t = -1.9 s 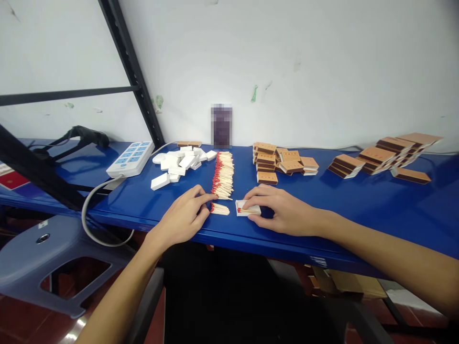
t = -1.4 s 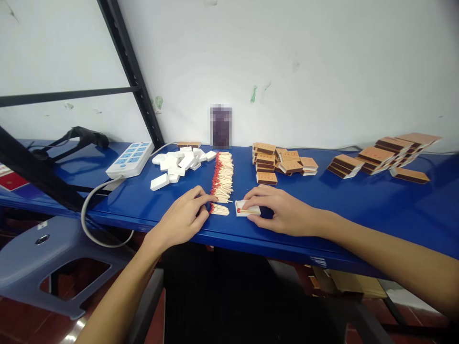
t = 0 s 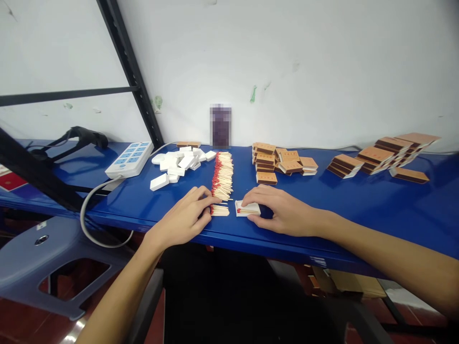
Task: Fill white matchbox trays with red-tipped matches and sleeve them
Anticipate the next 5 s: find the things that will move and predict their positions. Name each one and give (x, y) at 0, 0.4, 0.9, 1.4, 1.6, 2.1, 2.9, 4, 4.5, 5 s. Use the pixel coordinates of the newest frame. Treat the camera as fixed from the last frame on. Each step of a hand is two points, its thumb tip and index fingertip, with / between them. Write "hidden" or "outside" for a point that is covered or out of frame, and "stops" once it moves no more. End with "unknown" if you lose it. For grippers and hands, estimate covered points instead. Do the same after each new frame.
small bunch of red-tipped matches: (219, 210) (220, 210) (220, 211) (221, 210) (222, 209) (223, 209) (224, 207) (251, 205) (245, 209) (244, 211)
single red-tipped match: hidden hidden hidden hidden hidden hidden hidden (197, 223) (197, 223) (206, 216)
left hand: (212, 209)/(225, 202) (222, 215)/(223, 205) (222, 212)/(221, 210) (218, 211)/(217, 214) (216, 212)/(216, 213) (218, 214)/(215, 211) (215, 214)/(215, 211) (243, 213)/(239, 208) (228, 205)/(229, 206) (210, 222)/(204, 227)
right hand: (251, 217)/(242, 209) (251, 217)/(240, 206) (251, 223)/(239, 209) (251, 222)/(239, 209) (252, 222)/(239, 209) (252, 222)/(240, 209) (252, 221)/(239, 208) (249, 218)/(247, 185) (247, 220)/(245, 196) (248, 220)/(239, 211)

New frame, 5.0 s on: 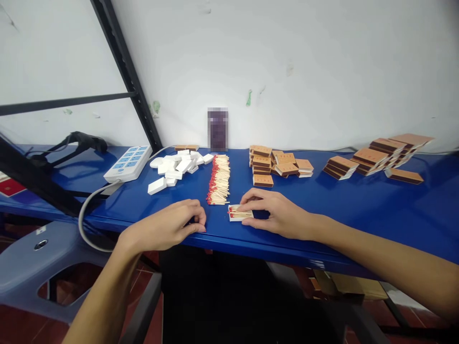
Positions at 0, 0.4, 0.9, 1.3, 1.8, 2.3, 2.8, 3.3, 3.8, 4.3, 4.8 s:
single red-tipped match: (202, 220) (210, 214) (220, 206) (230, 212) hidden hidden hidden hidden hidden hidden hidden
left hand: (206, 225)/(200, 231) (210, 222)/(213, 229) (218, 206)/(224, 211) (231, 212)/(232, 213) (211, 199)/(214, 200) (213, 206)/(219, 205) (214, 208)/(219, 207) (212, 206)/(218, 206) (212, 208)/(215, 211) (212, 208)/(218, 203) (212, 208)/(217, 207)

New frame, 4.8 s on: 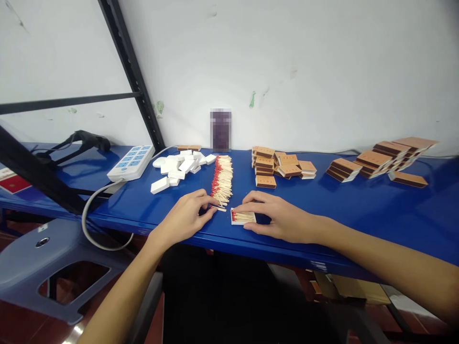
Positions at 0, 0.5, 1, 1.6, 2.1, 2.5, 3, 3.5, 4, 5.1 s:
left hand: (216, 208)/(220, 207) (216, 207)/(218, 210) (216, 208)/(217, 212) (216, 207)/(221, 210) (216, 209)/(219, 212) (215, 212)/(220, 212) (216, 212)/(220, 212) (219, 213)/(223, 216) (220, 212)/(233, 208) (216, 216)/(221, 214)
right hand: (248, 226)/(232, 214) (248, 227)/(233, 213) (247, 226)/(232, 213) (248, 226)/(232, 214) (248, 226)/(233, 213) (248, 226)/(233, 213) (248, 226)/(233, 214) (248, 227)/(233, 214) (248, 227)/(233, 214) (246, 216)/(235, 203)

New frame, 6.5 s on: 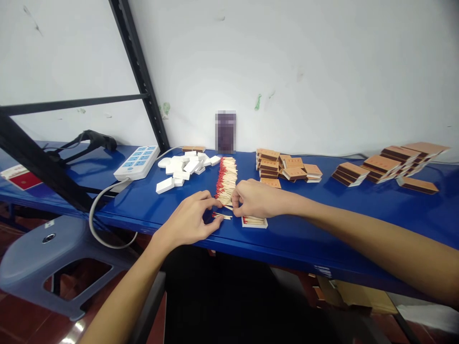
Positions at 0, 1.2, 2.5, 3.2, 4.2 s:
left hand: (222, 216)/(223, 209) (218, 209)/(218, 214) (219, 209)/(221, 208) (219, 206)/(223, 208) (214, 206)/(220, 211)
right hand: (239, 212)/(240, 216) (237, 215)/(239, 215) (236, 212)/(234, 216) (236, 201)/(232, 205) (231, 204)/(232, 208)

